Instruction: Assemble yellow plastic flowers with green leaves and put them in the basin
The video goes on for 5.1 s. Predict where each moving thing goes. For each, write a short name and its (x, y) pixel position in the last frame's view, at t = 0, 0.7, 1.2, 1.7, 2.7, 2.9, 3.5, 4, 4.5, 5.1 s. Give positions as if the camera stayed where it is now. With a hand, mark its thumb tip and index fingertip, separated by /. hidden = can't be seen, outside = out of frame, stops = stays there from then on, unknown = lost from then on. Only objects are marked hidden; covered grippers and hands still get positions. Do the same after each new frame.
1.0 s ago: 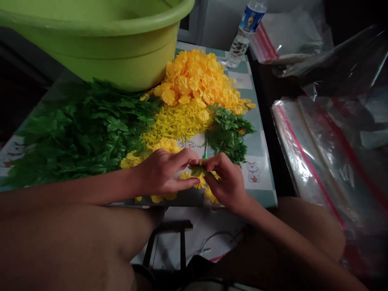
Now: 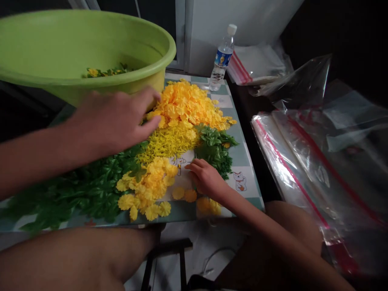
yellow petal disc: hidden (171, 169) (176, 162) (184, 174) (193, 178) (192, 180) (191, 184) (191, 182) (191, 182) (191, 179)
left hand: (158, 120)/(152, 107) (168, 174)/(170, 170) (177, 164)/(170, 168) (181, 171)/(182, 177) (195, 176)/(195, 179) (192, 180)/(191, 183) (191, 179)/(191, 169) (190, 179)/(189, 171) (191, 182)/(189, 173) (193, 184)/(192, 175)
right hand: (191, 171)/(185, 170) (190, 161)/(185, 164) (192, 157)/(196, 159) (196, 165)/(202, 165) (213, 160)/(219, 161) (202, 173)/(206, 172) (196, 185)/(198, 183) (195, 187)/(197, 184) (193, 186)/(196, 184) (192, 185)/(197, 183)

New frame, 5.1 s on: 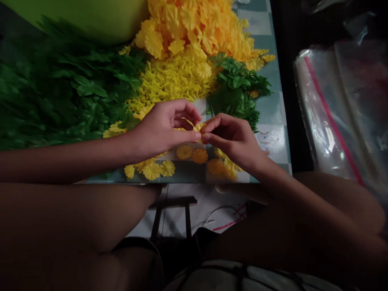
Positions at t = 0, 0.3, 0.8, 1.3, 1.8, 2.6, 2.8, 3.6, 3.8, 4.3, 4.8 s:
yellow petal disc: (199, 129) (198, 130) (202, 131) (218, 121) (214, 126) (207, 131) (205, 132) (204, 135) (203, 132) (203, 133) (210, 141)
yellow petal disc: hidden hidden hidden (186, 127) (196, 122) (202, 123) (202, 124) (204, 133) (201, 129) (202, 132) hidden
left hand: (201, 136)/(200, 123) (200, 135)/(198, 122) (203, 140)/(205, 132) (187, 130)/(187, 123) (194, 126)/(194, 118) (200, 130)/(202, 125) (199, 133)/(202, 127) (198, 134)/(201, 132) (196, 132)/(200, 130) (194, 138)/(191, 145) (211, 103)/(209, 106)
right hand: (200, 137)/(207, 136) (200, 137)/(207, 136) (201, 136)/(209, 131) (214, 120)/(221, 119) (211, 125)/(214, 123) (211, 132)/(207, 134) (209, 134)/(207, 135) (212, 135)/(207, 137) (212, 131)/(209, 140) (211, 133)/(206, 140) (213, 145)/(210, 146)

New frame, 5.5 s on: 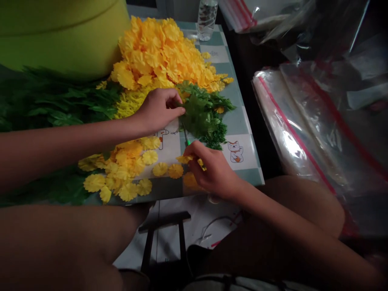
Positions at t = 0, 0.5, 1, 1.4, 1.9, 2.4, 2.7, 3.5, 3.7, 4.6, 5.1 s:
yellow petal disc: (189, 158) (186, 145) (181, 151) (184, 151) (218, 118) (217, 119) (214, 124) (214, 123) (215, 123) (211, 130) (212, 129)
green plastic leaf sprig: (194, 112) (179, 126) (178, 141) (179, 147) (210, 122) (209, 126) (208, 125) (208, 127) (209, 128) (207, 136) (207, 135)
small round yellow flower head: hidden hidden hidden hidden (202, 158) (202, 158) (203, 155) (195, 133) stops
left hand: (184, 111)/(181, 110) (176, 132)/(176, 127) (175, 149)/(178, 145) (176, 153)/(182, 151) (200, 162)/(196, 155) (178, 147)/(185, 144) (205, 158)/(201, 157) (202, 158)/(200, 158) (201, 155)/(199, 157) (195, 145)/(195, 148) (194, 154)/(191, 156)
right hand: (193, 160)/(185, 160) (193, 144)/(186, 145) (188, 150)/(183, 152) (185, 152)/(184, 144) (216, 120)/(221, 117) (215, 121)/(220, 118) (212, 123)/(216, 122) (211, 123)/(216, 122) (212, 124)/(216, 121) (208, 131)/(212, 128) (209, 128)/(211, 127)

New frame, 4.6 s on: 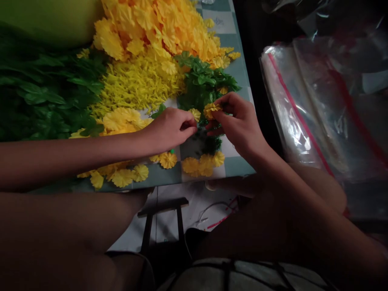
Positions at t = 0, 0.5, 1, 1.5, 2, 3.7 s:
yellow petal disc: (212, 111) (213, 110) (186, 139) (179, 144) (181, 143) (184, 129)
green plastic leaf sprig: (207, 118) (207, 118) (184, 134) (178, 138) (181, 138) (174, 130)
left hand: (194, 129)/(194, 132) (193, 139)/(189, 141) (180, 131)/(176, 134) (177, 137)/(172, 140) (179, 140)/(175, 143) (184, 141)/(176, 144)
right hand: (209, 112)/(213, 108) (210, 109)/(212, 108) (196, 137)/(188, 139) (191, 145)/(181, 146) (188, 148)/(182, 151) (182, 134)/(189, 133)

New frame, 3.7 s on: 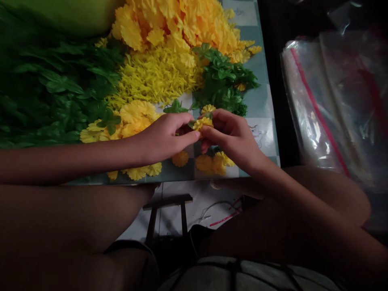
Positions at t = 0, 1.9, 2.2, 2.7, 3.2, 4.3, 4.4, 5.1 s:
yellow petal disc: hidden hidden hidden hidden (165, 112) (64, 62) (52, 83) (163, 130)
left hand: (202, 136)/(193, 139) (134, 44)/(136, 34) (164, 130)/(160, 122) (169, 127)/(168, 129) (165, 111)/(161, 118) (43, 85)/(70, 96) (47, 87)/(64, 87) (163, 135)/(163, 116)
right hand: (201, 129)/(208, 128) (171, 105)/(163, 108) (175, 103)/(171, 109) (173, 111)/(170, 113) (183, 99)/(183, 102) (221, 95)/(212, 105) (202, 95)/(198, 101) (173, 130)/(178, 124)

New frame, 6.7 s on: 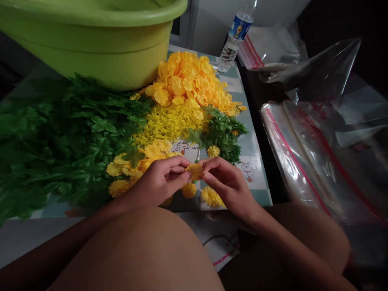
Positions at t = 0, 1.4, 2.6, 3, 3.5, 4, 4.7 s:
yellow petal disc: (195, 171) (197, 174) (200, 175) (221, 157) (213, 170) (209, 178) (202, 179)
yellow petal disc: (189, 190) (189, 190) (189, 190) (191, 189) (188, 168) (191, 169) (197, 170)
right hand: (202, 175)/(204, 176) (202, 176)/(200, 181) (206, 172)/(205, 176) (217, 157)/(223, 157) (211, 171)/(215, 168) (208, 178)/(212, 177) (200, 182)/(203, 182)

